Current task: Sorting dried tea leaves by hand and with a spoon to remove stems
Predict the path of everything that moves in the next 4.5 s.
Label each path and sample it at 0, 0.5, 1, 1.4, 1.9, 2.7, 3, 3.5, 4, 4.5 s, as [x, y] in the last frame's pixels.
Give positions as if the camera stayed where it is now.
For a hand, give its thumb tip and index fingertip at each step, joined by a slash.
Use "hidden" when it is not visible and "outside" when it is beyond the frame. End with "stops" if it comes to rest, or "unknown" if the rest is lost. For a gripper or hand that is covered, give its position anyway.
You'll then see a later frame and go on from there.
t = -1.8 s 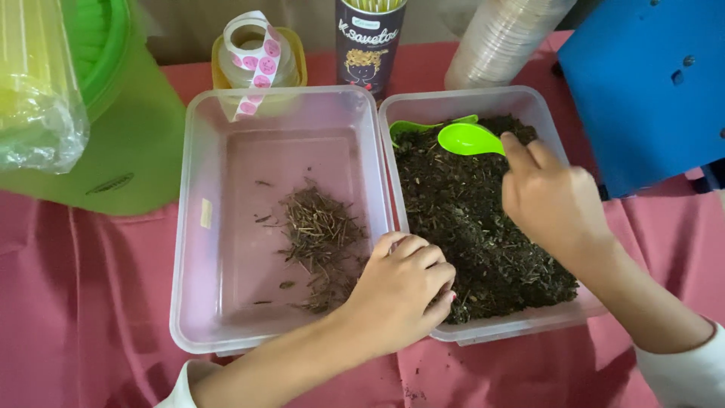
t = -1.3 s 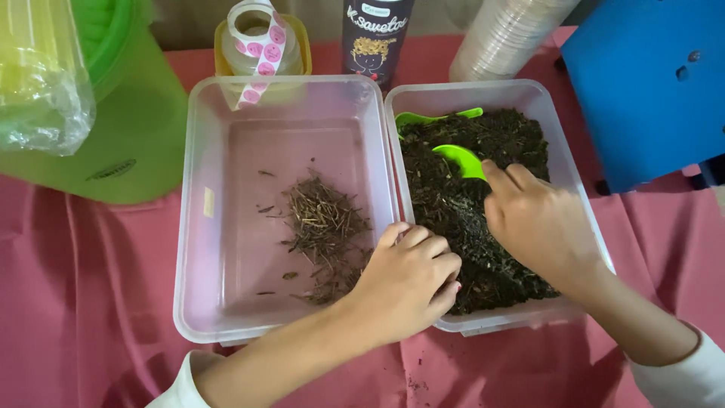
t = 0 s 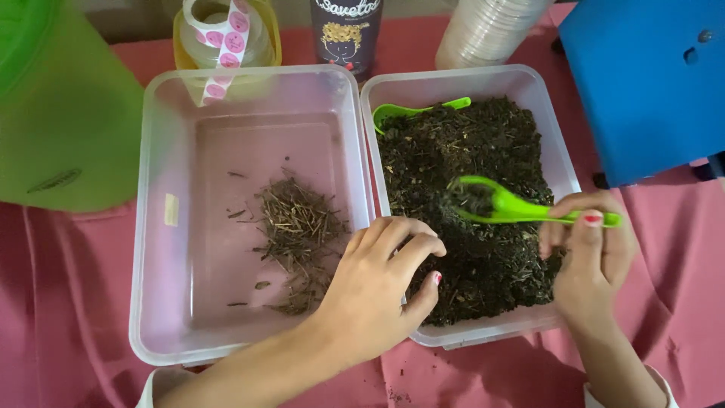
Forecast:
green plastic spoon: [515, 207] [513, 212] [525, 232] [516, 258] [515, 262] [512, 261] [516, 259] [517, 258] [516, 260] [501, 273]
left hand: [430, 275]/[439, 254] [432, 275]/[438, 257] [429, 261]/[435, 235] [440, 271]/[451, 252] [433, 263]/[446, 254] [416, 254]/[419, 254] [373, 244]/[367, 244] [379, 263]/[363, 238] [443, 299]/[466, 259] [441, 289]/[440, 279]
right hand: [585, 209]/[556, 217] [587, 207]/[556, 218] [623, 231]/[585, 239] [608, 247]/[563, 264] [607, 245]/[561, 266] [609, 248]/[561, 270] [609, 248]/[568, 266] [607, 241]/[572, 260] [607, 241]/[562, 268] [575, 256]/[534, 266]

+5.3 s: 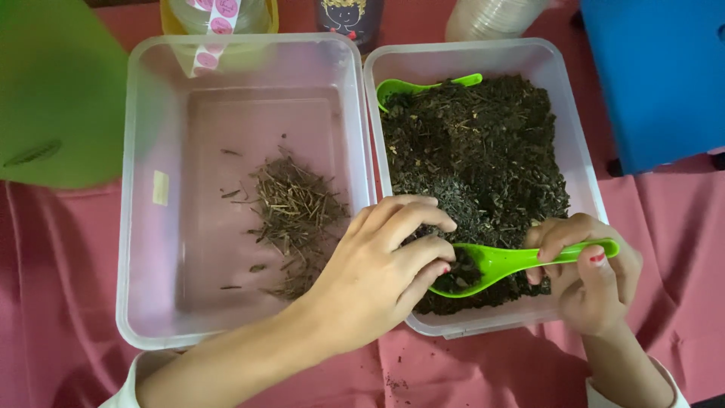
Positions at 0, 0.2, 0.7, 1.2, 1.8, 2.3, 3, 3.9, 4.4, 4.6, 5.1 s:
green plastic spoon: [505, 261] [505, 261] [508, 261] [506, 257] [515, 243] [510, 230] [584, 230] [483, 206] [481, 205] [472, 201] [533, 169]
left hand: [445, 266]/[446, 258] [449, 270]/[442, 263] [424, 268]/[416, 271] [300, 215]/[295, 217] [318, 254]/[320, 206] [401, 299]/[406, 264] [412, 296]/[398, 271] [410, 295]/[400, 268] [416, 298]/[407, 279] [415, 297]/[410, 270] [412, 297]/[413, 218]
right hand: [589, 249]/[542, 257] [590, 247]/[543, 256] [590, 247]/[545, 258] [594, 239]/[548, 257] [586, 317]/[540, 269] [561, 271]/[530, 269] [659, 296]/[638, 284] [527, 273]/[508, 237] [534, 243]/[504, 233] [515, 231]/[487, 222] [564, 215]/[549, 187]

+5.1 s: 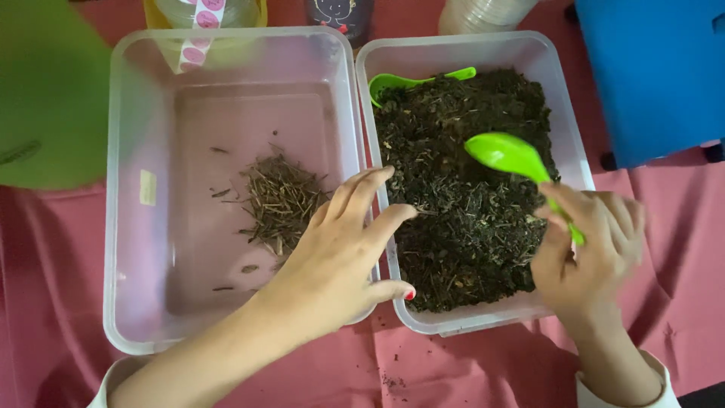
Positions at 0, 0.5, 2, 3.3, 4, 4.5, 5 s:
green plastic spoon: [529, 165] [479, 227] [497, 249] [498, 250] [601, 187] [608, 174] [593, 143]
left hand: [408, 296]/[408, 216] [410, 299]/[401, 214] [409, 300]/[415, 197] [417, 326]/[426, 195] [415, 323]/[427, 198] [416, 320]/[415, 232] [413, 320]/[414, 235]
right hand: [560, 211]/[545, 183] [536, 235]/[503, 233] [569, 268]/[533, 281] [544, 258]/[517, 266] [649, 247]/[611, 230] [636, 217]/[618, 204] [622, 174]/[602, 163]

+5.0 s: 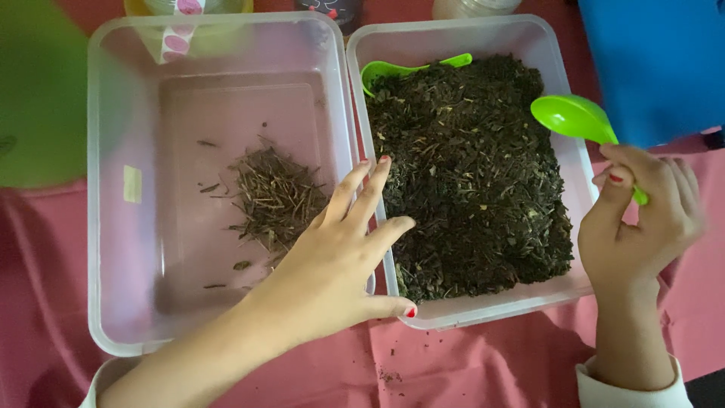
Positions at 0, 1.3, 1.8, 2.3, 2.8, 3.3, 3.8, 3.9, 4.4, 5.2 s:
green plastic spoon: [596, 129] [581, 110] [578, 113] [568, 140] [555, 144] [573, 140] [542, 168] [537, 176] [560, 189] [505, 237]
left hand: [410, 315]/[410, 228] [410, 315]/[410, 229] [411, 315]/[408, 228] [411, 316]/[408, 228] [409, 317]/[409, 230] [410, 316]/[408, 230] [410, 318]/[409, 229] [410, 318]/[408, 231] [411, 317]/[408, 231] [419, 258]/[427, 220]
right hand: [626, 161]/[605, 150] [599, 162]/[578, 134] [592, 158]/[575, 132] [618, 155]/[576, 156] [610, 158]/[573, 151] [608, 163]/[578, 153] [607, 158]/[557, 170] [595, 156]/[551, 175] [675, 169]/[622, 188] [589, 194]/[532, 225]

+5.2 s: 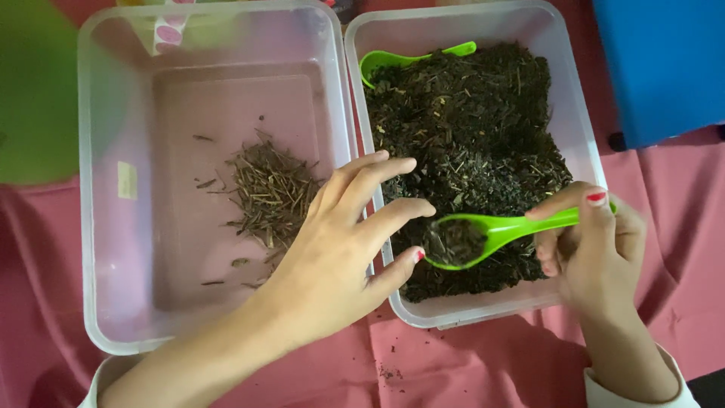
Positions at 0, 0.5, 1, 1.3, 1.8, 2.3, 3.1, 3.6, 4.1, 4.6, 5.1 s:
green plastic spoon: [507, 229] [499, 248] [495, 250] [496, 250] [495, 252] [494, 247] [498, 238] [531, 194] [541, 228] [522, 222] [530, 228]
left hand: [419, 251]/[427, 212] [422, 265]/[452, 243] [428, 277]/[453, 253] [417, 265]/[444, 258] [422, 260]/[433, 257] [402, 220]/[417, 214] [292, 213]/[297, 215] [405, 263]/[423, 265] [403, 262]/[412, 269] [393, 278]/[415, 265] [408, 269]/[421, 265]
right hand: [596, 185]/[536, 217] [570, 202]/[525, 234] [567, 206]/[517, 237] [568, 204]/[520, 239] [566, 208]/[518, 240] [570, 201]/[520, 235] [578, 196]/[528, 228] [558, 287]/[539, 241] [590, 319]/[561, 270] [556, 277]/[536, 246] [614, 210]/[559, 222]

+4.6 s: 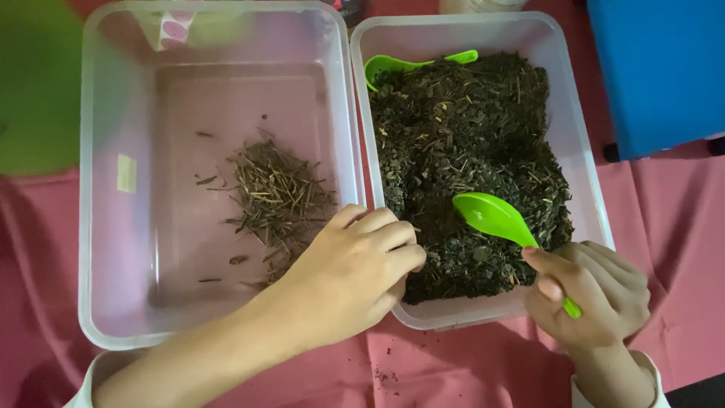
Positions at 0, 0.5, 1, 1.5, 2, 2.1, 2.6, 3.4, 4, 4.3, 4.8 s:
green plastic spoon: [517, 230] [524, 236] [522, 235] [499, 252] [500, 253] [500, 252] [499, 257] [503, 258] [501, 257] [499, 256] [495, 252]
left hand: [389, 282]/[411, 269] [404, 273]/[416, 269] [433, 276]/[445, 255] [439, 285]/[446, 276] [446, 279]/[451, 283] [432, 264]/[433, 264] [334, 187]/[351, 194] [402, 247]/[429, 248] [429, 262]/[429, 266] [424, 260]/[430, 249] [405, 235]/[412, 251]
right hand: [549, 284]/[530, 254] [606, 221]/[553, 231] [616, 208]/[551, 229] [604, 238]/[534, 255] [605, 238]/[532, 251] [605, 237]/[531, 252] [568, 237]/[527, 260] [599, 229]/[531, 258] [596, 229]/[535, 256] [594, 227]/[534, 259] [578, 225]/[521, 256]

